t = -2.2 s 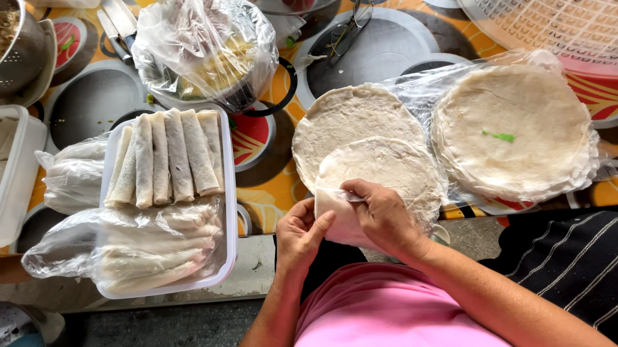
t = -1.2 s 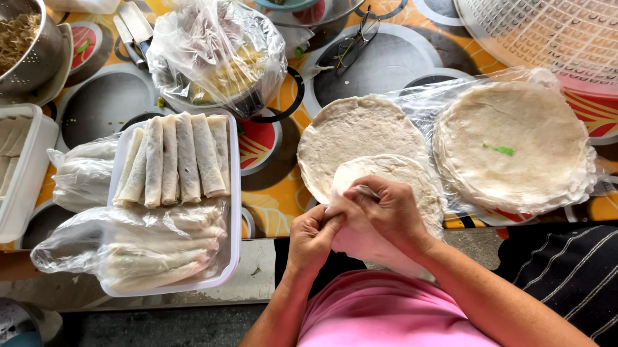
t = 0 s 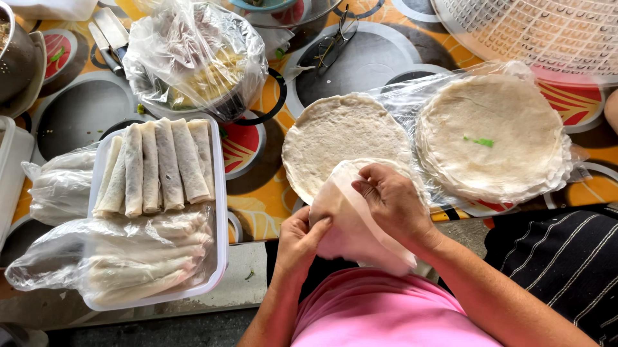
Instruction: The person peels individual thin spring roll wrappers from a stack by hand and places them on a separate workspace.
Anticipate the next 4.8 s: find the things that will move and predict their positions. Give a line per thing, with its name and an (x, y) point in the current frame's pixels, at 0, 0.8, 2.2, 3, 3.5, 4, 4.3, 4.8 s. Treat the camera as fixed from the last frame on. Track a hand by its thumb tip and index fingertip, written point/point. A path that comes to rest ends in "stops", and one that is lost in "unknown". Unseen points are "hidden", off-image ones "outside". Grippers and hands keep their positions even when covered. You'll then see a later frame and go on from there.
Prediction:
thin round spring roll wrapper: (375, 204) (371, 200) (376, 161) (362, 161) (352, 149) (346, 148) stops
thin bunch of spring roll wrappers: (361, 224) (359, 221) (348, 185) (331, 191) (330, 193) (331, 187) stops
left hand: (331, 217)/(333, 212) (332, 219)/(336, 217) (309, 171)/(313, 162) (362, 191)/(310, 150) (353, 190)/(344, 174) (355, 188)/(357, 164) (362, 193)/(356, 167) (366, 194)/(356, 176)
right hand: (354, 181)/(359, 179) (358, 177)/(364, 176) (396, 164)/(392, 159) (359, 135)/(366, 130) (349, 129)/(357, 122) (364, 173)/(384, 138) (369, 187)/(379, 182) (369, 163)/(375, 147)

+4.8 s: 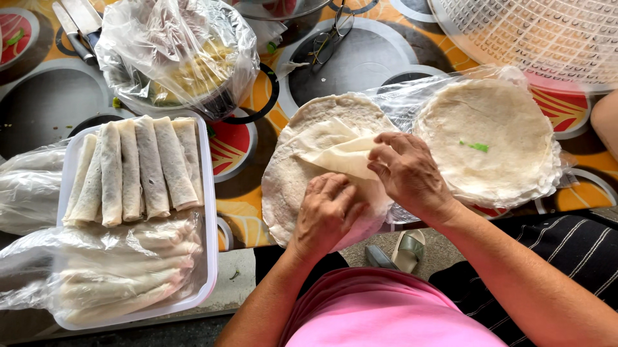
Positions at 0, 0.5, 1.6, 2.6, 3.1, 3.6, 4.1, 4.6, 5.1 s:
thin round spring roll wrapper: (346, 152) (339, 149) (321, 140) (325, 149) (294, 55) (416, 155) (489, 168) (508, 171) outside
left hand: (365, 204)/(354, 184) (371, 211)/(356, 191) (367, 210)/(345, 182) (371, 212)/(341, 182) (369, 215)/(341, 182) (387, 147)/(388, 136) (469, 120)/(488, 109) (489, 116)/(497, 108) (582, 122)/(607, 121)
right hand: (368, 170)/(375, 154) (356, 140)/(360, 138) (324, 147)/(322, 131) (300, 117)/(311, 111) (295, 42)/(302, 39) (434, 126)/(410, 131) (502, 166)/(451, 132) (537, 122)/(524, 105) (602, 130)/outside

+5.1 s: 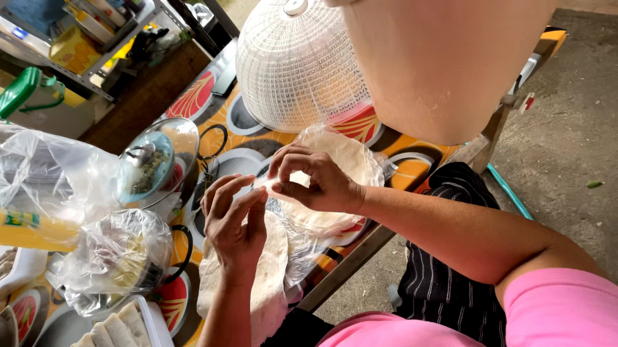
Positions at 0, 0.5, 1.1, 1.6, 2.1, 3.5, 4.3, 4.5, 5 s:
thin round spring roll wrapper: (285, 200) (303, 236) (288, 233) (327, 198) (330, 199) (325, 208) stops
thin round spring roll wrapper: (249, 284) (249, 284) (249, 284) (249, 284) (249, 284) (249, 310) (258, 310) stops
left hand: (263, 196)/(260, 194) (257, 193)/(256, 190) (274, 199)/(264, 185) (296, 202)/(297, 208) (314, 235)/(310, 236) outside outside outside outside
right hand: (273, 193)/(287, 187) (277, 196)/(278, 186) (305, 201)/(308, 196) (347, 202)/(347, 199) (365, 221)/(364, 216) (284, 323)/(274, 313) (301, 322)/(302, 333) (301, 323)/(302, 336) (308, 343)/(323, 340)

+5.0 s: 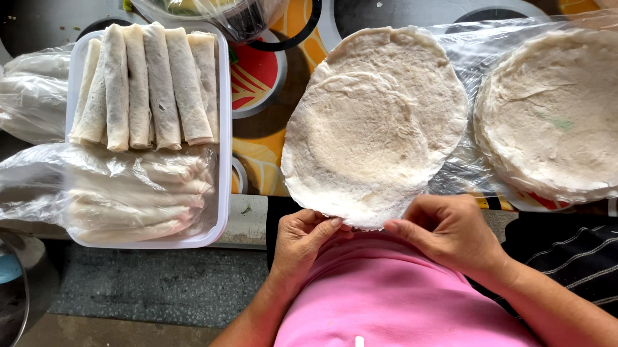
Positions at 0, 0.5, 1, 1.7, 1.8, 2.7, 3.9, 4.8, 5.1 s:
thin round spring roll wrapper: (355, 151) (359, 142) (358, 141) (359, 141) (360, 141) (357, 143) (358, 146) (364, 151) (371, 153)
left hand: (336, 221)/(342, 219) (354, 215)/(351, 217) (354, 214)/(344, 215) (348, 209)/(347, 205) (347, 209)/(347, 209) (325, 196)/(332, 195) (321, 186)/(317, 195) (321, 198)/(320, 196) (324, 195)/(329, 193)
right hand: (397, 231)/(412, 237) (360, 214)/(361, 205) (355, 212)/(358, 201) (347, 214)/(354, 200) (347, 203)/(354, 195) (344, 190)/(345, 182) (342, 191)/(341, 183) (346, 187)/(346, 181) (332, 210)/(335, 165)

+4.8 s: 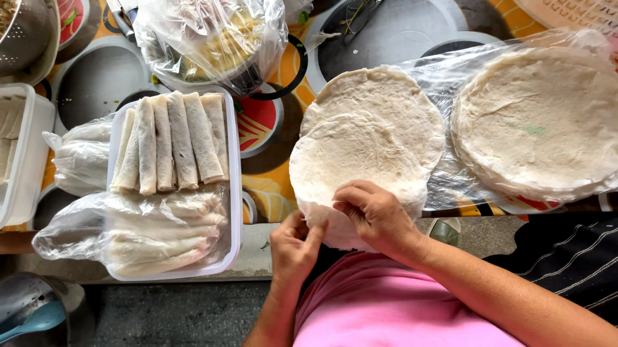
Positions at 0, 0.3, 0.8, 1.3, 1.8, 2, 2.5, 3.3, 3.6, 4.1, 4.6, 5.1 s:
thin round spring roll wrapper: (359, 177) (366, 179) (369, 185) (373, 185) (379, 186) (380, 188) (381, 190) (383, 189) (388, 188) (382, 191) (382, 190) (387, 195)
left hand: (322, 221)/(321, 219) (323, 217)/(328, 216) (329, 230)/(334, 222) (327, 216)/(328, 221) (327, 221)/(325, 207) (323, 213)/(325, 205) (323, 214)/(323, 208) (320, 210)/(322, 212) (318, 216)/(326, 215) (315, 189)/(321, 190) (316, 205)/(321, 208) (333, 199)/(334, 196)
right hand: (339, 208)/(339, 203) (328, 229)/(327, 189) (350, 185)/(350, 182) (330, 219)/(332, 198) (345, 199)/(341, 189) (330, 220)/(332, 196) (332, 207)/(333, 195) (334, 204)/(335, 196) (352, 180)/(349, 181) (351, 183)/(351, 183) (363, 179)/(360, 174) (338, 211)/(341, 184)

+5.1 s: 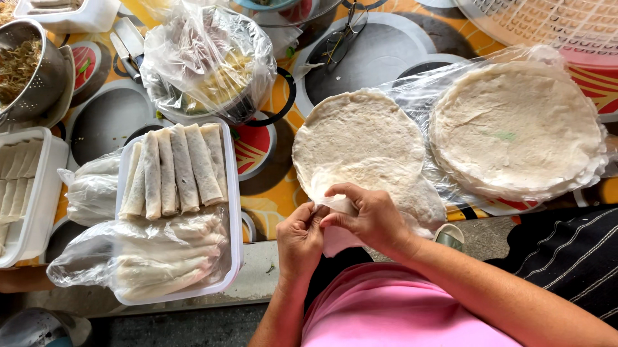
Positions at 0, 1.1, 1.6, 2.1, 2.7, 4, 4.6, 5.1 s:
thin round spring roll wrapper: (375, 202) (369, 187) (370, 184) (433, 134) (515, 66) (562, 128) (585, 24) (506, 126)
thin bunch of spring roll wrappers: hidden (349, 226) (347, 203) (358, 173) (350, 146) (366, 144) stops
left hand: (324, 210)/(326, 207) (312, 212)/(317, 214) (331, 187)/(334, 184) (316, 142)/(326, 142) (290, 129)/(301, 134) (529, 92)/(526, 70) outside (454, 134)/(464, 127)
right hand: (330, 221)/(332, 195) (383, 146)/(382, 149) (364, 164)/(372, 162) (456, 69)/(459, 74) outside/(602, 8) (550, 90)/(548, 72) outside (541, 154)/(542, 148)

